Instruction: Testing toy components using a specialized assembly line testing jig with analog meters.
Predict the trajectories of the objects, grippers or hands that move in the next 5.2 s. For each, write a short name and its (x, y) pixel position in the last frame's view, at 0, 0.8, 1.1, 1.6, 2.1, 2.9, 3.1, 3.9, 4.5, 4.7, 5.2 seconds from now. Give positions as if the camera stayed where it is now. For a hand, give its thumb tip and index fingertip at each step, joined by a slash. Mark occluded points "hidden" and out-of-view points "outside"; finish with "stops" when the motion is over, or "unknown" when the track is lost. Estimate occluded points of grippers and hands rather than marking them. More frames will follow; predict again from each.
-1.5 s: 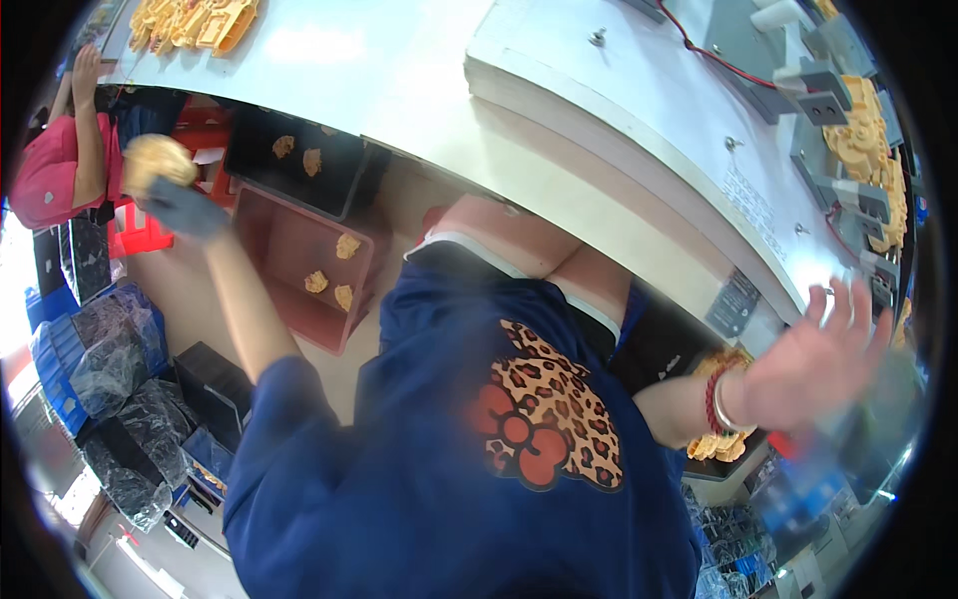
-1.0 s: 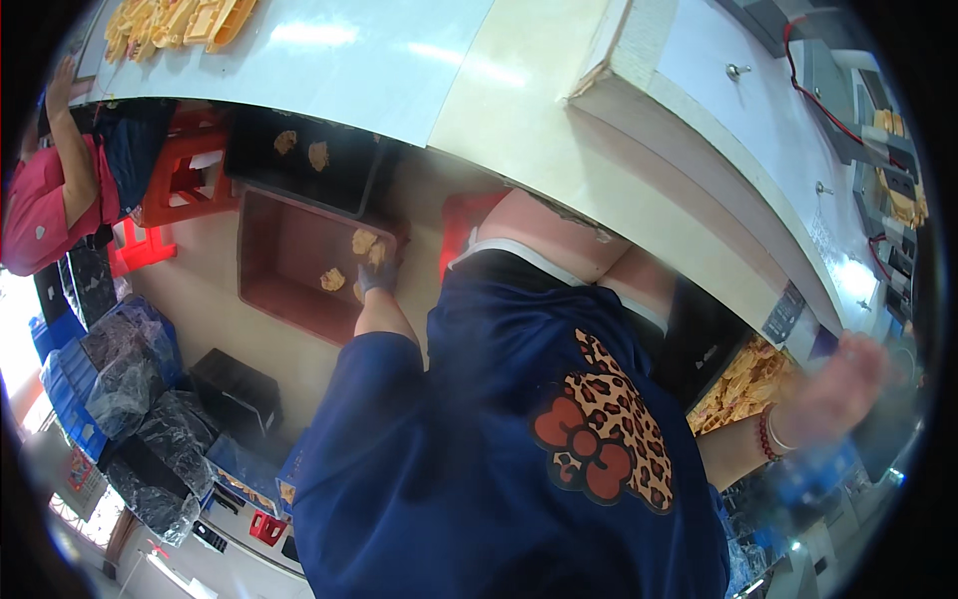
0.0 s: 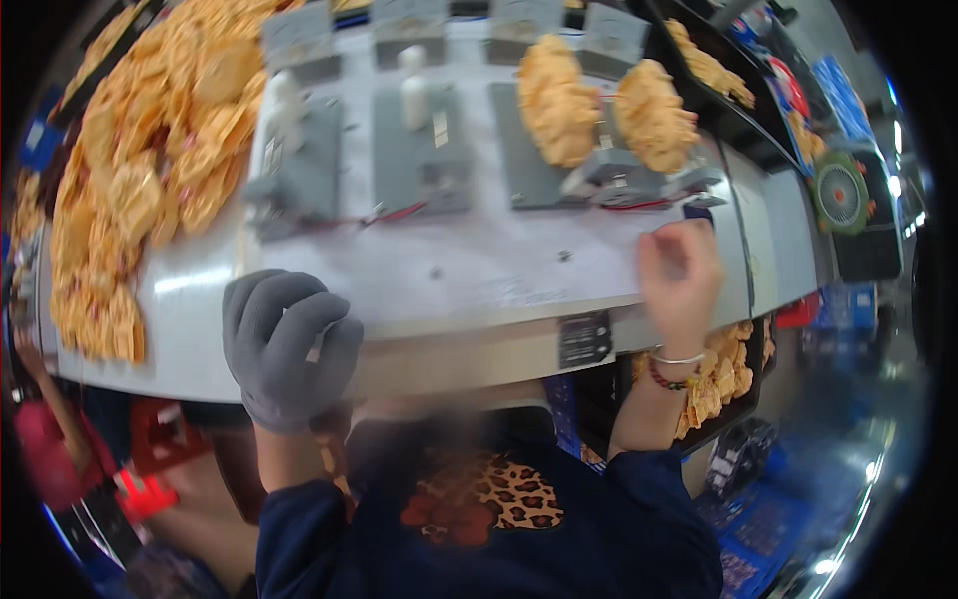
left hand: (337, 319)/(325, 309) (341, 295)/(325, 273) (336, 295)/(321, 276) (335, 288)/(322, 273) unknown
right hand: (648, 237)/(661, 238) (660, 257)/(671, 259) (664, 265)/(673, 251) (663, 256)/(670, 245) (662, 255)/(665, 246) (669, 228)/(697, 209) (662, 234)/(691, 214) (670, 236)/(707, 204) (556, 269)/(575, 266) (567, 270)/(584, 265) (575, 267)/(592, 263)

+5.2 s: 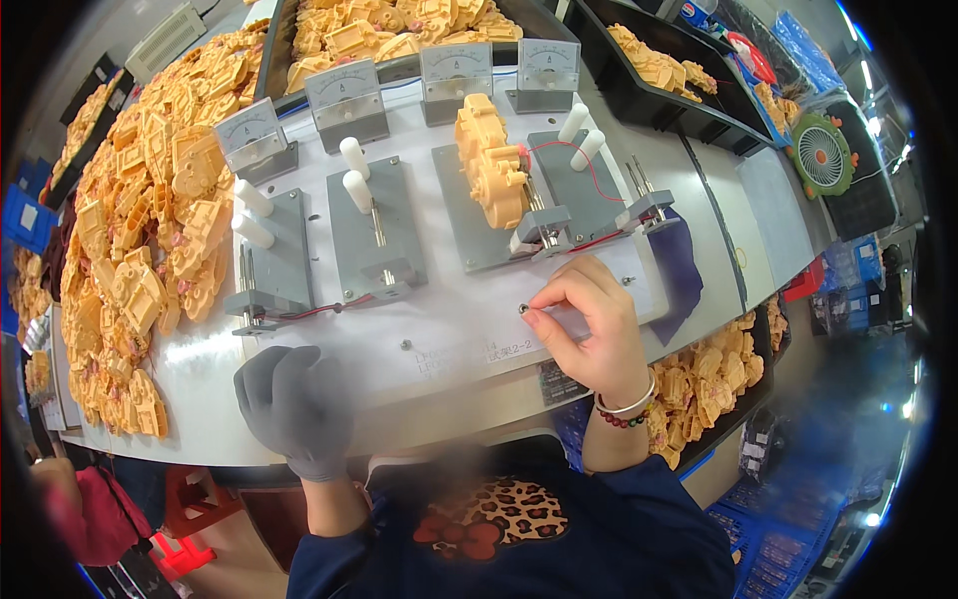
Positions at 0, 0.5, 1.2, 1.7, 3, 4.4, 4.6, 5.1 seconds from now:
orange plastic toy gearbox: (493, 162) (493, 162) (493, 162) (490, 141) hidden hidden hidden hidden
orange plastic toy gearbox: hidden hidden hidden hidden (197, 212) (221, 206) (245, 228) (248, 221)
left hand: (313, 364)/(305, 355) (311, 363)/(305, 353) (317, 376)/(292, 344) (545, 168)/(517, 129) (194, 239)/(174, 217) (220, 212)/(234, 187) (227, 256)/(246, 228) (240, 289)/(212, 253)
right hand: (533, 313)/(547, 307) (530, 304)/(543, 297) (533, 312)/(548, 280) (535, 326)/(546, 263) (302, 399)/(269, 302) (328, 414)/(260, 355) (328, 425)/(260, 355) (420, 414)/(398, 341)

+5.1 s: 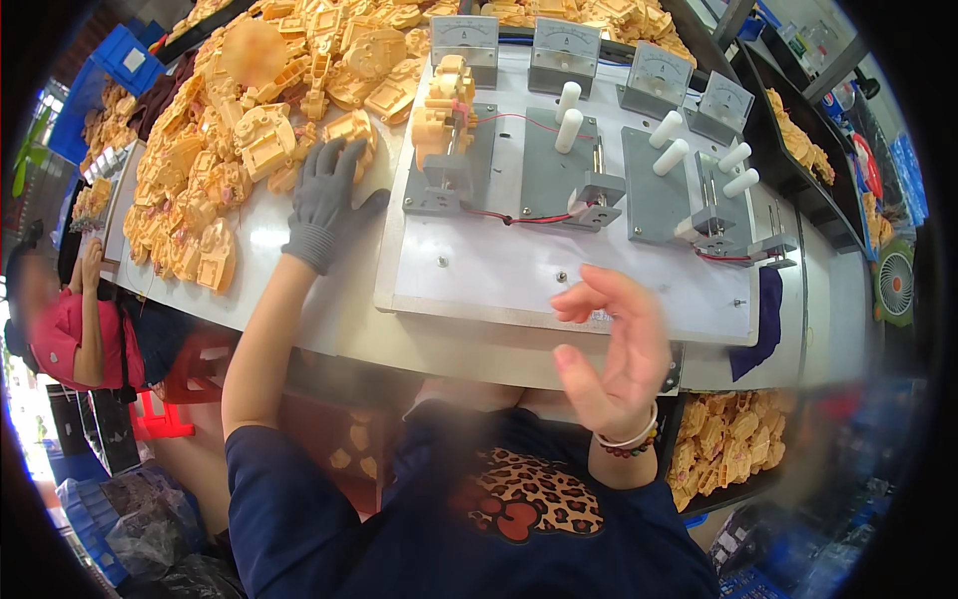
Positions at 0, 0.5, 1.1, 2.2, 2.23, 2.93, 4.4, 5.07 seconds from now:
orange plastic toy gearbox: (349, 144) (374, 178) (383, 172) (427, 157) (458, 148) (588, 111) (571, 138) (571, 138)
left hand: (370, 186)/(357, 142) (396, 202)/(383, 173) (411, 198)/(372, 155) (432, 255)/(407, 110) (459, 255)/(426, 95) (557, 177)/(600, 118) (285, 185)/(295, 147) (273, 177)/(223, 158)
right hand: (554, 351)/(576, 272) (609, 273)/(633, 191) (603, 272)/(612, 208) (563, 306)/(571, 237) (562, 304)/(569, 235) (566, 315)/(570, 239) (549, 327)/(582, 234) (558, 324)/(572, 241)

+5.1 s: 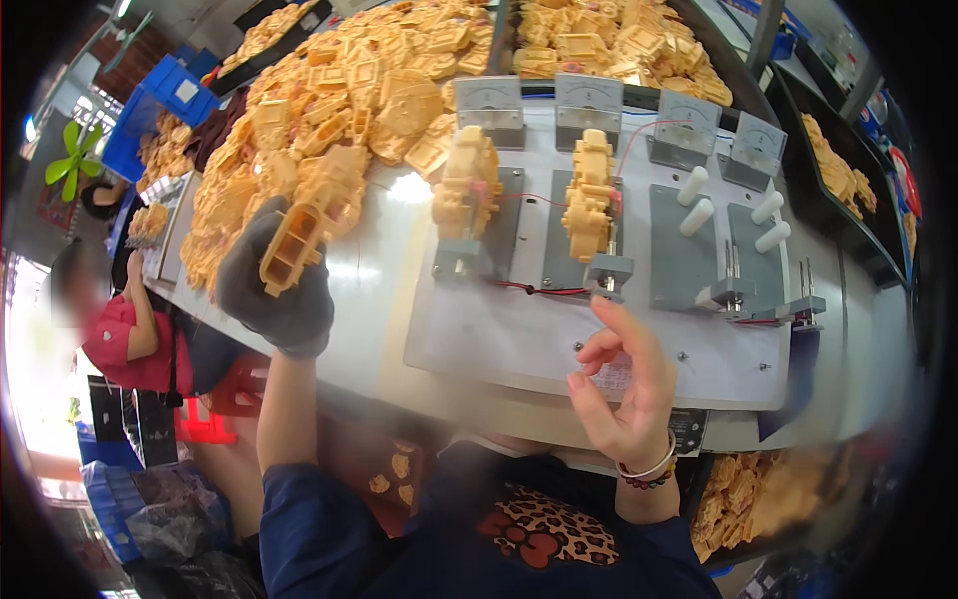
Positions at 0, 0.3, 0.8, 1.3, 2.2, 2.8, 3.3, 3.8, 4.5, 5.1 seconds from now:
orange plastic toy gearbox: (316, 216) (302, 250) (581, 175) (655, 191) (700, 214) stops
orange plastic toy gearbox: hidden hidden hidden hidden (345, 201) (331, 180) (593, 151) (779, 177) (776, 222) (775, 232)
left hand: (311, 235)/(264, 221) (292, 275)/(207, 267) (587, 94)/(604, 82) (667, 163)/(655, 144) (346, 215)/(327, 197) (304, 213)/(331, 195) (602, 161)/(635, 102) (772, 186)/(791, 170) (767, 210)/(783, 204) (554, 370)/(556, 375)
right hand: (574, 381)/(587, 303) (593, 380)/(604, 320) (692, 343)/(734, 283) (678, 366)/(709, 313) (706, 363)/(760, 289) (706, 359)/(751, 289) (771, 337)/(812, 294) (752, 363)/(783, 324) (756, 365)/(789, 332) (776, 358)/(799, 339)

